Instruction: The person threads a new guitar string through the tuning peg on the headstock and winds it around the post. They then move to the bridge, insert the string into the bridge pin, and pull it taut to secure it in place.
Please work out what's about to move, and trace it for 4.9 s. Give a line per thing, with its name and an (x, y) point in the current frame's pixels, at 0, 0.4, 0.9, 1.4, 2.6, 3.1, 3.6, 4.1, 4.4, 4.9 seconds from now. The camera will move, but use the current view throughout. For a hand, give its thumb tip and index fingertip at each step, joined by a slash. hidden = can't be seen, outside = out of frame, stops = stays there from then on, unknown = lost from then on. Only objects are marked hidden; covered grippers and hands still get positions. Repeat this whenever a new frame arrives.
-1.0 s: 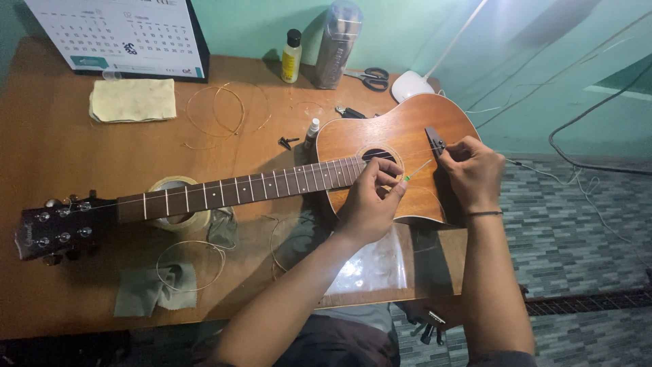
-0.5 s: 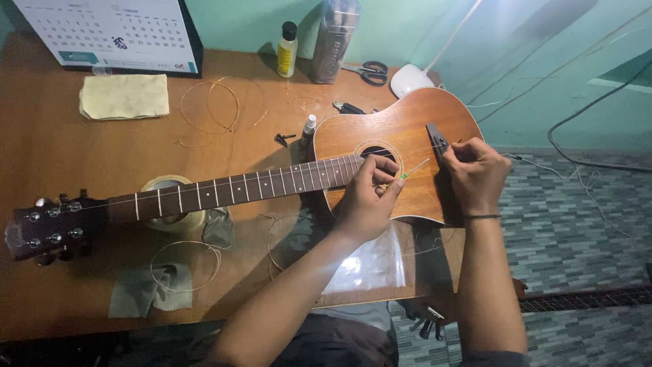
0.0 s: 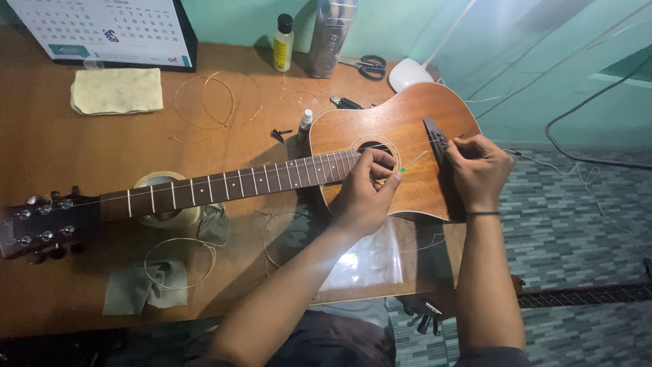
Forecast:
small green-handled screwdriver: (411, 163) (411, 162) (411, 163) (410, 161) (234, 231) (238, 225) (233, 236) (216, 211) (238, 161) (245, 142)
black bridge pin: (445, 144) (448, 145) (460, 140) (465, 135) hidden hidden hidden hidden hidden (274, 131)
thin new guitar string: (269, 242) (269, 242) (269, 242) (269, 242) (252, 242) (263, 257) (250, 264) (265, 245) (285, 203) (307, 199)
left hand: (395, 172)/(391, 163) (396, 175)/(391, 165) (398, 176)/(392, 167) (399, 173)/(395, 167) (229, 241)/(232, 236) (237, 237)/(231, 227) (226, 260)/(226, 249) (209, 237)/(210, 225) (237, 177)/(234, 176) (238, 145)/(232, 143)
right hand: (454, 142)/(454, 139) (453, 147)/(455, 145) (455, 146)/(461, 143) (462, 140)/(470, 141) (254, 221)/(254, 215) (273, 233)/(272, 230) (248, 221)/(250, 209) (265, 187)/(278, 190) (273, 129)/(275, 119) (328, 175)/(317, 170)

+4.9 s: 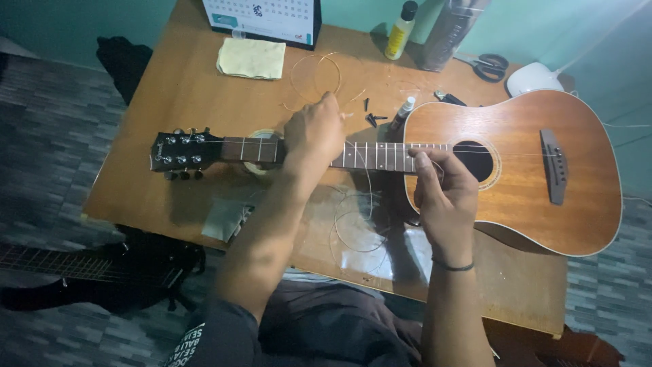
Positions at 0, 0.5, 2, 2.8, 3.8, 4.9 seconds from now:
small green-handled screwdriver: (344, 116) (321, 117) stops
thin new guitar string: (392, 178) (385, 175) (347, 245) (359, 206) (349, 252) (370, 218)
left hand: (339, 117)/(334, 114) (335, 122)/(317, 168) (276, 162)/(286, 179) (183, 174)/(203, 187) (353, 225)/(374, 217) (323, 221)/(336, 235)
right hand: (422, 157)/(410, 151) (450, 187)/(432, 169) (368, 267)/(371, 239) (532, 222)/(513, 219) (378, 222)/(362, 224) (451, 197)/(445, 199)

